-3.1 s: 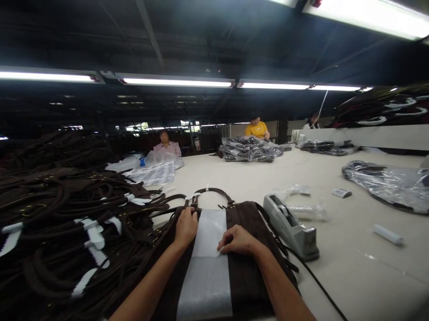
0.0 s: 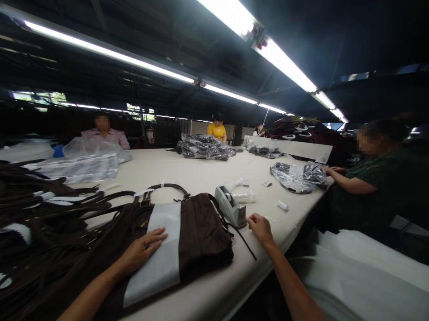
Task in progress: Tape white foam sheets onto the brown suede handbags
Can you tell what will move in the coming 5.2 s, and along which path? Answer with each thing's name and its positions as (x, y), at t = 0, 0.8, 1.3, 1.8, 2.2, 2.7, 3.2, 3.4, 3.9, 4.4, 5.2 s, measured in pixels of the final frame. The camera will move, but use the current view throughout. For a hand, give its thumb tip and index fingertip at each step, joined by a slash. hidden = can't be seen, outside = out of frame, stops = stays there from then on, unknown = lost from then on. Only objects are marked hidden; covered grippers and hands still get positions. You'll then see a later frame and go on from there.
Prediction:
brown suede handbag with white foam band: (158, 248) (158, 250) (162, 250) (162, 248) (159, 253) (160, 249) (162, 240) (162, 240) (160, 244) (157, 253) (161, 249)
piece of clear tape: (245, 219) (161, 237) (165, 245) (165, 244) (166, 249) hidden hidden hidden hidden hidden hidden
piece of clear tape: hidden hidden hidden hidden hidden hidden (237, 199) (234, 202) (244, 208) (246, 224) (159, 237)
right hand: (248, 218)/(251, 226) (161, 224)/(166, 227) (168, 239)/(170, 237) (168, 244)/(169, 242) (169, 252)/(170, 248) (215, 199)/(214, 195) (238, 199)/(239, 206) (235, 201)/(236, 205) (246, 207)/(246, 212) (245, 219)/(243, 225) (161, 237)/(161, 236)

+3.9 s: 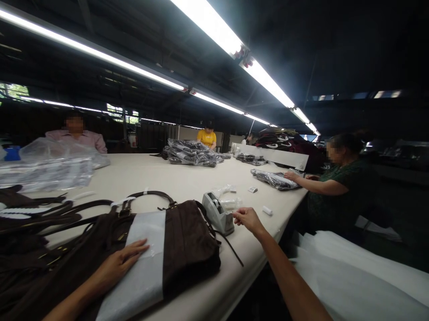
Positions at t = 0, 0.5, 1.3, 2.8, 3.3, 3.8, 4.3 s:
brown suede handbag with white foam band: (141, 259) (137, 268) (142, 264) (141, 258) (139, 258) (137, 265) (138, 264)
piece of clear tape: (231, 214) (233, 230) (140, 250) hidden hidden hidden hidden
piece of clear tape: hidden hidden hidden hidden hidden (222, 208) (231, 225)
left hand: (144, 255)/(150, 247) (144, 255)/(150, 248) (142, 252)/(149, 242) (132, 261)/(148, 244) (136, 257)/(146, 244) (139, 258)/(146, 245) (139, 256)/(146, 245)
right hand: (233, 213)/(233, 219) (232, 226)/(230, 232) (142, 250)/(142, 249) (198, 219)/(199, 215) (227, 202)/(227, 203) (223, 208)/(225, 210) (231, 220)/(232, 225)

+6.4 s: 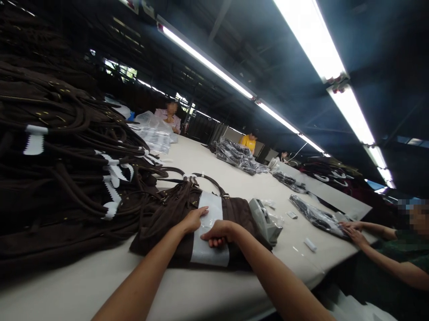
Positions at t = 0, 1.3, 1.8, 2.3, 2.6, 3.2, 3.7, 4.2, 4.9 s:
brown suede handbag with white foam band: (209, 229) (230, 227) (240, 227) (223, 231) (223, 232) (211, 223) (193, 223) (203, 229) (228, 232)
left hand: (202, 222)/(210, 208) (179, 206)/(172, 195) unknown

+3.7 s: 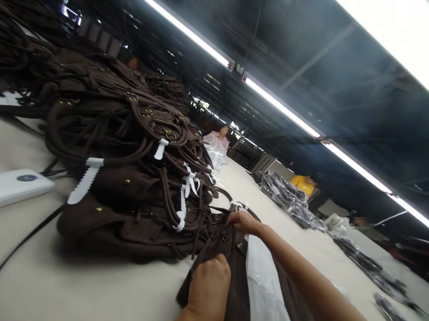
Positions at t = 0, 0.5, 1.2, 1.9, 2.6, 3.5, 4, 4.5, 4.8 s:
brown suede handbag with white foam band: (258, 281) (264, 294) (277, 306) (286, 315) (274, 277) (260, 227) (256, 203) stops
left hand: (211, 266)/(219, 266) (202, 255)/(204, 251) (203, 258)/(197, 251) (240, 276)/(228, 268) (238, 245)/(230, 244) (239, 242)/(229, 233) unknown
right hand: (238, 225)/(226, 224) (227, 226)/(223, 218) outside/(226, 316) outside outside/(274, 294) (269, 248)/(266, 236) (255, 209)/(253, 208) (233, 203)/(230, 202) (217, 227)/(216, 231)

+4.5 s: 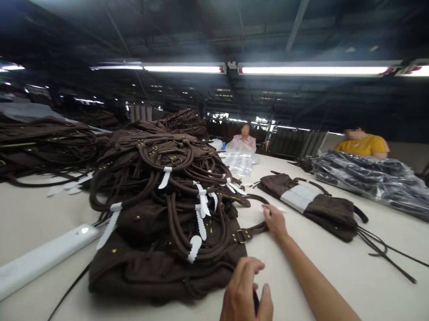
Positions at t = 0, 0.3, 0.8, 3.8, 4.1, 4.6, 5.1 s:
brown suede handbag: (164, 263) (164, 263) (174, 261) outside outside outside outside
left hand: (261, 291)/(268, 272) (254, 278)/(263, 265) (154, 302)/(155, 268) unknown
right hand: (268, 210)/(265, 209) (246, 248)/(249, 252) (243, 275)/(244, 294) unknown

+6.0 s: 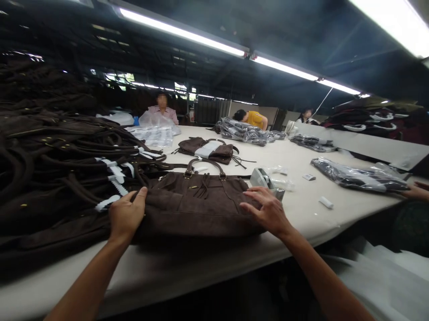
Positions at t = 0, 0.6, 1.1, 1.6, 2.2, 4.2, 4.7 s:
brown suede handbag: (200, 207) (198, 207) (196, 208) (199, 208) (201, 219) (194, 187) (190, 224)
left hand: (147, 189)/(144, 202) (146, 178)/(145, 188) (177, 204)/(171, 187) (169, 209)/(174, 193) (162, 226)/(168, 203) (134, 160)/(135, 150) (135, 202)/(152, 189)
right hand: (241, 204)/(241, 192) (212, 220)/(216, 203) (207, 207)/(213, 201) (234, 224)/(239, 210) (234, 215)/(237, 207) (246, 163)/(252, 162) (224, 215)/(226, 201)

